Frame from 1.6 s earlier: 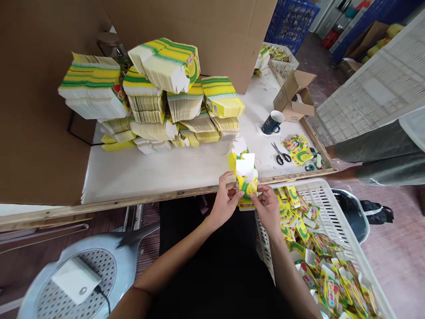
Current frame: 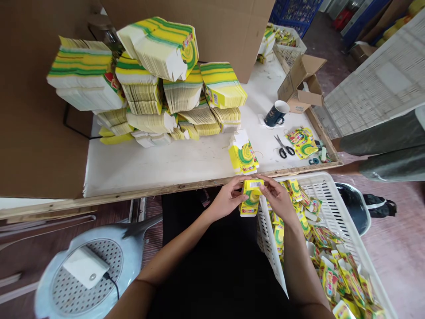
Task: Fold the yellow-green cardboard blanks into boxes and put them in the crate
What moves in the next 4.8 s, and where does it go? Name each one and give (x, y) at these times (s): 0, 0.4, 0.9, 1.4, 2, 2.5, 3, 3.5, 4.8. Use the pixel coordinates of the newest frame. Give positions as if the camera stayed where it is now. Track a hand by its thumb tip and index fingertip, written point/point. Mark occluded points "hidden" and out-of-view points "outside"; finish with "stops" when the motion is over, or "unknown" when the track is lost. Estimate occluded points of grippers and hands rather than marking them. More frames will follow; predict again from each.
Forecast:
yellow-green cardboard box: (251, 197) (260, 199) hidden hidden hidden hidden hidden hidden hidden
yellow-green cardboard box: (246, 155) (246, 155) (246, 157) (261, 169) (241, 182) (240, 181) (242, 178) (247, 197) (258, 196)
left hand: (253, 196)/(252, 180) (259, 196)/(262, 182) (250, 179)/(253, 173) (250, 202)/(255, 192) (240, 188)/(249, 173) (238, 186)/(247, 174) (240, 180)/(233, 171) (248, 196)/(244, 181) (255, 190)/(254, 173)
right hand: (258, 187)/(255, 178) (266, 188)/(268, 182) (268, 180)/(267, 178) (265, 180)/(264, 181) (247, 184)/(247, 183) (244, 188)/(245, 182) (243, 188)/(248, 191) (255, 184)/(252, 185) (266, 182)/(264, 176)

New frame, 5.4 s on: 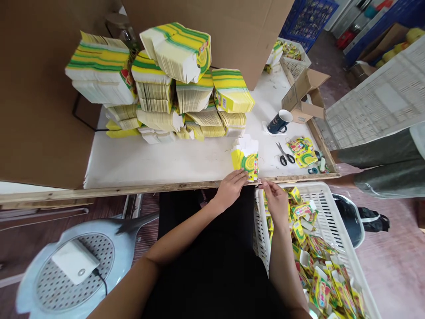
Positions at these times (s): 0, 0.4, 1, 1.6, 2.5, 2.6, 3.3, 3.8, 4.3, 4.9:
yellow-green cardboard box: (250, 162) (250, 181) (245, 184) (251, 202) (254, 201) (266, 202) hidden hidden hidden hidden
yellow-green cardboard box: hidden hidden hidden (247, 158) (247, 158) (247, 158) (261, 178) (252, 186) (249, 184) (250, 192)
left hand: (247, 184)/(253, 181) (244, 189)/(251, 176) (244, 186)/(244, 179) (251, 202)/(247, 179) (257, 202)/(257, 184) (259, 198)/(259, 179) (254, 185)/(255, 168) (251, 195)/(260, 184) (250, 188)/(250, 180) (252, 198)/(248, 178)
right hand: (263, 182)/(260, 182) (255, 190)/(257, 186) (250, 190)/(249, 192) (260, 188)/(257, 187) (261, 190)/(261, 184) (271, 190)/(274, 185) (266, 183)/(270, 179) (258, 188)/(258, 183) (253, 188)/(253, 189) (257, 191)/(260, 180)

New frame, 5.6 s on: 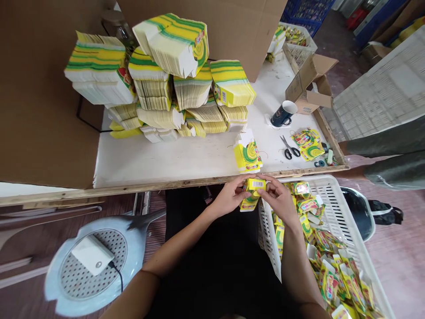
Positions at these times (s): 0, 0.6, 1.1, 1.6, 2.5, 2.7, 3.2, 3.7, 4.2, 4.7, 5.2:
yellow-green cardboard box: (250, 153) (250, 153) (253, 155) (256, 164) (245, 175) (249, 176) (255, 200) (255, 197) (258, 200) hidden hidden
yellow-green cardboard box: hidden hidden hidden hidden hidden hidden (250, 153) (250, 153) (250, 153) (250, 154) (254, 178)
left hand: (256, 193)/(257, 178) (262, 197)/(259, 178) (248, 179)/(259, 174) (255, 187)/(262, 185) (245, 177)/(250, 173) (246, 178)/(237, 164) (255, 197)/(252, 180) (255, 194)/(259, 179) (261, 198)/(258, 181) (250, 174)/(256, 168) (248, 186)/(253, 169)
right hand: (260, 188)/(258, 180) (264, 184)/(262, 179) (272, 180)/(272, 177) (268, 177)/(270, 174) (254, 184)/(252, 184) (255, 183)/(255, 184) (265, 182)/(262, 188) (260, 190)/(260, 180) (262, 184)/(260, 180) (286, 185)/(285, 183) (259, 188)/(262, 184)

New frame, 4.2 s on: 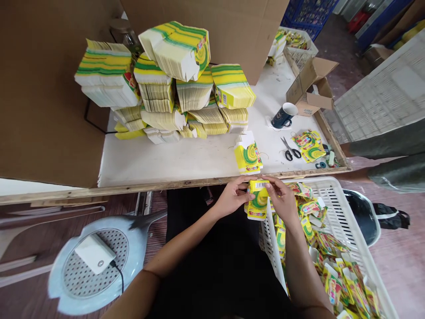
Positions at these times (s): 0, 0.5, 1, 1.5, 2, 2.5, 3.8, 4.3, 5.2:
yellow-green cardboard box: (250, 154) (251, 155) (254, 178) (245, 181) (247, 178) (252, 197) (266, 196) hidden hidden
yellow-green cardboard box: hidden hidden hidden hidden hidden (248, 153) (248, 153) (256, 164) (249, 183)
left hand: (261, 198)/(259, 181) (251, 174)/(257, 169) (248, 186)/(253, 169) (241, 190)/(252, 182) (248, 184)/(237, 167) (253, 198)/(250, 181) (262, 192)/(264, 174) (251, 188)/(262, 185) (251, 189)/(257, 184)
right hand: (263, 185)/(260, 181) (286, 185)/(286, 184) (259, 188)/(263, 184) (253, 188)/(253, 184) (253, 186)/(253, 183) (261, 186)/(259, 185) (273, 188)/(274, 179) (275, 181)/(275, 178) (255, 192)/(254, 188)

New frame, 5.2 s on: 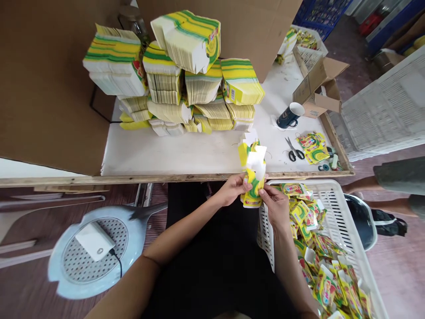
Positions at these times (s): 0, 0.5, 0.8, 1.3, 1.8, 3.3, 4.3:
yellow-green cardboard box: (254, 180) (258, 187) (259, 195) (256, 191) (257, 196) hidden hidden
yellow-green cardboard box: hidden (253, 151) (253, 151) (253, 151) (253, 151) (255, 176) (258, 195)
left hand: (256, 186)/(261, 182) (257, 190)/(257, 173) (260, 199)/(257, 172) (254, 192)/(261, 177) (260, 195)/(261, 179) (254, 179)/(257, 177) (257, 192)/(260, 176)
right hand: (258, 190)/(257, 186) (264, 188)/(268, 175) (268, 185)/(269, 184) (258, 188)/(263, 177) (262, 184)/(263, 180) (257, 184)/(259, 183) (274, 183)/(266, 178)

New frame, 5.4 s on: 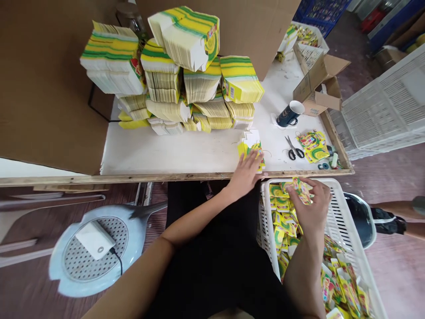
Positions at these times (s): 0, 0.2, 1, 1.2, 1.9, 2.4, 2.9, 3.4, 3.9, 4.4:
yellow-green cardboard box: (253, 150) (256, 155) (254, 179) (253, 181) (257, 196) (257, 193) (257, 196) (302, 190) hidden hidden
yellow-green cardboard box: hidden hidden hidden hidden (253, 151) (253, 151) (253, 151) (253, 151) (265, 172) (252, 176)
left hand: (263, 177)/(266, 162) (253, 173)/(259, 172) (255, 186)/(260, 180) (254, 183)/(256, 181) (256, 193)/(256, 179) (254, 191)/(260, 177) (260, 193)/(261, 177) (256, 175)/(260, 164) (255, 186)/(259, 174) (252, 182)/(257, 179)
right hand: (288, 186)/(295, 180) (281, 182)/(279, 181) (261, 185)/(262, 181) (261, 184)/(260, 181) (265, 186)/(263, 182) (268, 186)/(261, 180) (261, 184)/(261, 177) (292, 186)/(295, 182) (267, 181)/(272, 179) (255, 185)/(257, 183)

